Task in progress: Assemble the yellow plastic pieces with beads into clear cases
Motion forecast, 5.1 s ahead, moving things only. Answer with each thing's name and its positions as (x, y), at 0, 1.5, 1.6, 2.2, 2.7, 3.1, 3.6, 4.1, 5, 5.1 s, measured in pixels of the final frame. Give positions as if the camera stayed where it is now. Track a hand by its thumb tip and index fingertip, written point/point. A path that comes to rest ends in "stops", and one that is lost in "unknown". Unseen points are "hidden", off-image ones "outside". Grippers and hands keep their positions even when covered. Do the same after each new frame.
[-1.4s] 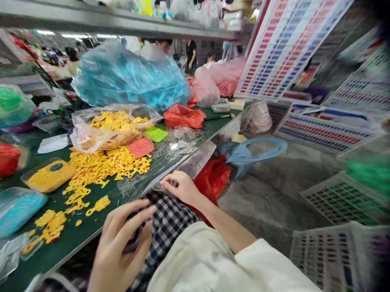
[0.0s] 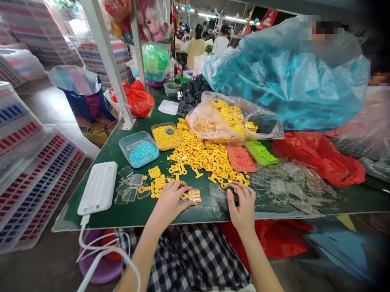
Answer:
yellow slotted plastic piece with ring handle: (192, 195) (194, 195) (195, 195) (193, 195) (235, 183) (240, 102) hidden hidden hidden hidden
small clear plastic cover: hidden (197, 195) (197, 195) (196, 195) (239, 183) hidden hidden hidden hidden hidden
left hand: (194, 202)/(192, 190) (195, 202)/(194, 188) (195, 202)/(195, 188) (197, 203)/(195, 192) (233, 199)/(231, 176) (192, 147)/(186, 150) (195, 163)/(196, 156) (196, 161)/(196, 161) (192, 156)/(193, 158) (194, 159)/(195, 160)
right hand: (228, 191)/(226, 186) (202, 200)/(199, 189) (202, 199)/(199, 188) (199, 199)/(199, 191) (242, 178)/(234, 176) (239, 100)/(245, 95) (219, 148)/(215, 146) (208, 147)/(210, 143) (209, 149)/(207, 147) (211, 152)/(210, 151)

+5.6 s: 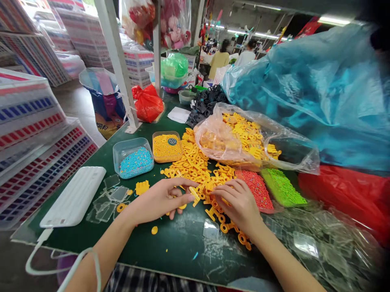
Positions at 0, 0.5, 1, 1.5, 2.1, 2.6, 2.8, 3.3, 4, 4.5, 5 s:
yellow slotted plastic piece with ring handle: (210, 191) (186, 221) (191, 218) stops
left hand: (196, 196)/(198, 189) (191, 203)/(194, 196) (188, 208)/(191, 206) (190, 205)/(194, 202) (193, 204)/(197, 205) (193, 198)/(196, 199) (170, 167)/(173, 165) (153, 166)/(149, 171) (131, 150)/(134, 157) (149, 167)/(149, 168) (149, 170)/(147, 172)
right hand: (216, 193)/(210, 195) (192, 237)/(185, 229) (196, 223)/(192, 223) (195, 222)/(193, 218) (196, 225)/(187, 210) (194, 224)/(190, 221) (195, 225)/(190, 222) (197, 223)/(193, 223) (200, 223)/(190, 224) (202, 220)/(193, 219) (204, 218)/(197, 214)

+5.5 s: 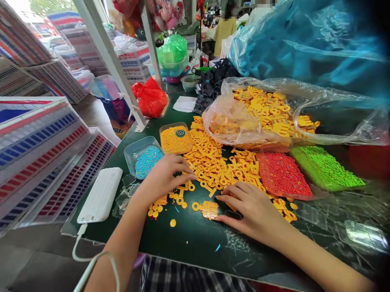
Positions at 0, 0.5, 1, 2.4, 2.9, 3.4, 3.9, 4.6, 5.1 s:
left hand: (197, 176)/(193, 178) (219, 203)/(212, 202) (217, 197)/(215, 200) (219, 202)/(215, 202) (217, 193)/(213, 195) (216, 206)/(214, 205) (212, 189)/(207, 191) (185, 145)/(180, 145) (217, 190)/(212, 190)
right hand: (216, 215)/(216, 200) (212, 215)/(220, 205) (214, 218)/(222, 203) (212, 215)/(220, 204) (211, 217)/(219, 204) (211, 217)/(219, 203) (211, 217)/(219, 204) (210, 217)/(215, 204) (214, 219)/(221, 212)

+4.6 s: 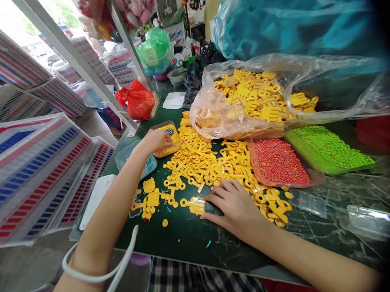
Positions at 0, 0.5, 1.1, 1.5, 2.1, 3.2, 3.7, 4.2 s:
left hand: (174, 144)/(170, 145) (201, 189)/(199, 188) (202, 209)/(205, 205) (200, 204)/(201, 205) (165, 143)/(161, 147) (273, 166)/(269, 167) (291, 170)/(280, 167) (204, 202)/(201, 203)
right hand: (200, 215)/(205, 201) (203, 217)/(210, 210) (204, 214)/(214, 216) (205, 213)/(210, 211) (248, 170)/(242, 168) (375, 144)/(362, 140) (361, 158)/(360, 160) (353, 153)/(361, 158)

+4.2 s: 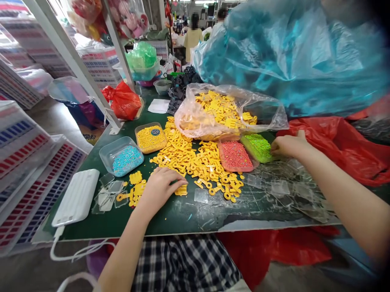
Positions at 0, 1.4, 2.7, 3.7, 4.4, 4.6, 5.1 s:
left hand: (188, 180)/(185, 184) (183, 189)/(184, 192) (179, 187)/(179, 187) (178, 187)/(177, 189) (174, 185)/(175, 188) (174, 185)/(175, 188) (166, 182)/(167, 184)
right hand: (273, 150)/(276, 153) (191, 193)/(195, 196) (182, 190)/(185, 191) (183, 190)/(183, 189) (182, 191)/(181, 191) (182, 191)/(184, 194) (182, 192)/(184, 195)

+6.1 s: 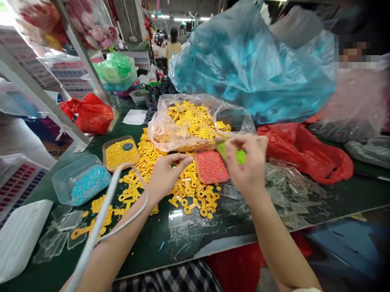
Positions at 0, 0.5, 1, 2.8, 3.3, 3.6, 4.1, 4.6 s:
small clear plastic cover: hidden hidden hidden (312, 138) (196, 167) (150, 182) (130, 204) (143, 199)
left hand: (193, 160)/(194, 162) (233, 187)/(229, 186) (232, 183)/(230, 181) unknown
right hand: (226, 147)/(222, 150) (247, 147)/(244, 147) (243, 160)/(243, 159) (304, 133)/(304, 135) (196, 168)/(195, 168) (149, 182)/(155, 181) (122, 203)/(129, 218) (144, 189)/(142, 203)

